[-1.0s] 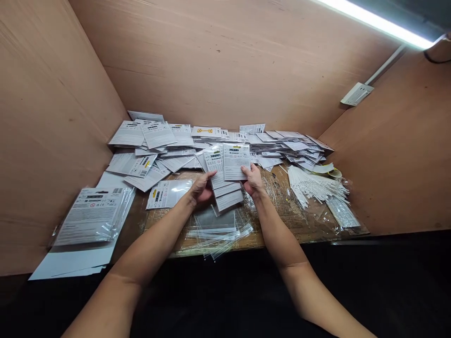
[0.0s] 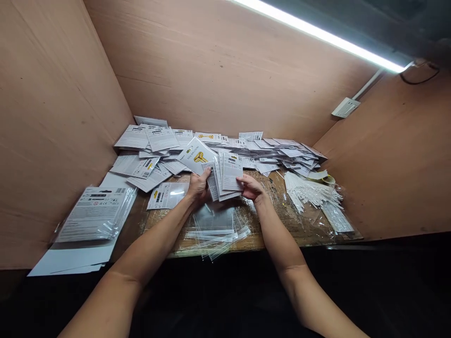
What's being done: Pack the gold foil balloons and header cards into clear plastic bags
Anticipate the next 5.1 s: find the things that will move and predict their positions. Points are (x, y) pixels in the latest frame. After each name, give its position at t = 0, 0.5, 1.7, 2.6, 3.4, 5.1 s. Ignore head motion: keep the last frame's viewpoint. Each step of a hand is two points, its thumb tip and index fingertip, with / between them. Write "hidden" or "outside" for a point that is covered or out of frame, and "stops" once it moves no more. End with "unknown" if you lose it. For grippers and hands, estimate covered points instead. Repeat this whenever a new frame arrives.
stack of balloon header cards: (227, 176) (277, 201) (251, 215) (251, 215) (251, 215) (305, 210)
gold Y balloon card: (197, 157) (212, 167) hidden hidden (211, 173) hidden
left hand: (211, 165)/(208, 162) (214, 171)/(212, 163) (207, 168)/(206, 166) (206, 165)/(209, 162) (212, 169)/(209, 165) (287, 210)/(270, 183)
right hand: (237, 178)/(235, 175) (280, 205)/(279, 199) (198, 147)/(197, 138) (219, 175)/(219, 184) unknown

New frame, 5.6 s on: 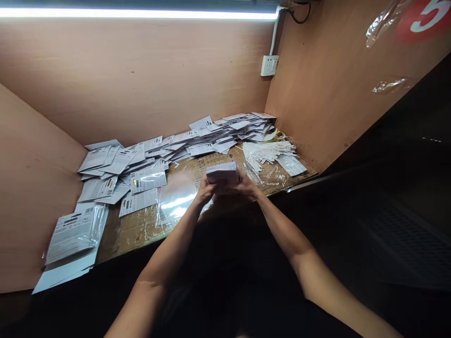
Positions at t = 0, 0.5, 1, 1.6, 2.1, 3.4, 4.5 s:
stack of balloon header cards: (223, 176) (222, 182) (221, 189) (222, 228) (211, 245) (224, 242) (228, 182)
clear plastic bag: hidden hidden hidden (183, 197) (184, 202) (211, 209) (229, 185)
left hand: (226, 183)/(220, 173) (201, 192)/(214, 179) (228, 198)/(224, 182) (167, 212)/(161, 215) (182, 216)/(172, 205) (214, 208)/(216, 210) (221, 183)/(215, 171)

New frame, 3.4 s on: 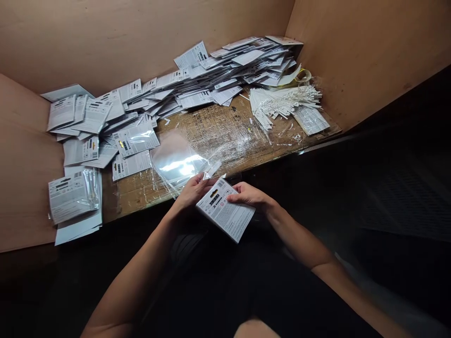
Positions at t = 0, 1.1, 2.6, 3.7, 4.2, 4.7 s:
stack of balloon header cards: (226, 208) (232, 142) (233, 143) (236, 136) (234, 132) (240, 148)
clear plastic bag: (210, 174) (232, 146) (234, 147) (238, 144) (235, 140) (240, 156)
left hand: (214, 173)/(216, 175) (221, 144)/(212, 128) unknown
right hand: (227, 200)/(222, 200) (239, 148)/(241, 129) (246, 154)/(251, 143) (236, 165)/(232, 167) (228, 164)/(227, 165) (293, 197)/(296, 207)

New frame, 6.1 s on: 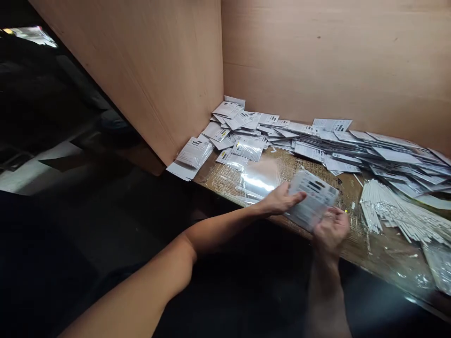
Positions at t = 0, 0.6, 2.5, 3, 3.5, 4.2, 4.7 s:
stack of balloon header cards: (310, 199) (199, 140) stops
clear plastic bag: (310, 199) (199, 140) stops
stack of balloon header cards: hidden hidden hidden hidden (243, 109) (337, 198) (365, 215)
left hand: (310, 195)/(303, 197) (207, 153)/(202, 139) (235, 133)/(233, 132) (235, 135)/(235, 133) (232, 119)/(243, 123) (323, 201)/(325, 187) (346, 213)/(336, 220)
right hand: (332, 207)/(329, 209) (265, 203)/(263, 205) unknown

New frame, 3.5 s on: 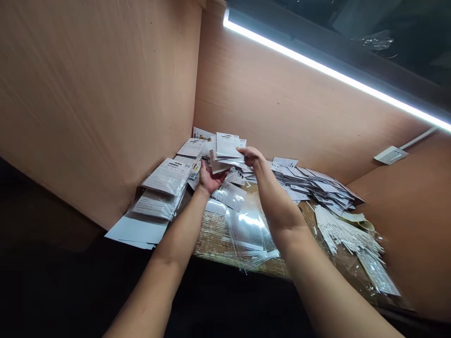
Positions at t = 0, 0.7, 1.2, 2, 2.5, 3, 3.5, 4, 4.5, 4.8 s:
stack of balloon header cards: (228, 152) (347, 247) (403, 278) (316, 247) (301, 245) stops
bunch of sleeved header cards: (212, 202) (212, 202) (212, 202) (212, 202) (213, 198) (212, 185) (217, 172) (226, 171) stops
left hand: (211, 157)/(221, 162) (309, 240)/(304, 223) (341, 258)/(328, 261) (282, 218)/(280, 214) (216, 200)/(202, 195) (209, 181)/(198, 175) (215, 173)/(209, 169) (220, 169)/(218, 166) stops

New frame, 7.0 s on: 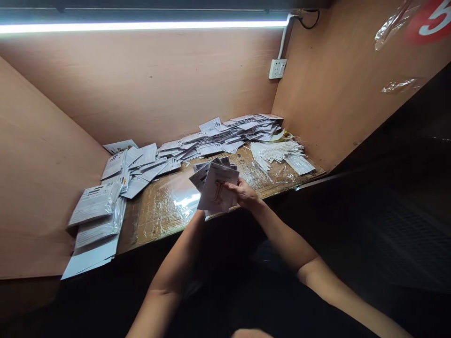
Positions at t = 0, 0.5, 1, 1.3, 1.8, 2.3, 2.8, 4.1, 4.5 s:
stack of balloon header cards: (214, 182) (239, 175) (244, 183) (238, 176) (247, 174) (244, 176) (253, 207) (205, 256) (215, 238)
clear plastic bag: hidden hidden hidden hidden hidden (199, 194) (194, 194) (189, 233) (207, 233)
right hand: (225, 183)/(225, 177) (243, 187)/(248, 165) (244, 193)/(245, 179) (246, 183)/(246, 183) (249, 173)/(258, 158) (242, 181)/(247, 169) (254, 215)/(257, 204) (211, 249)/(206, 251) (219, 235)/(218, 235)

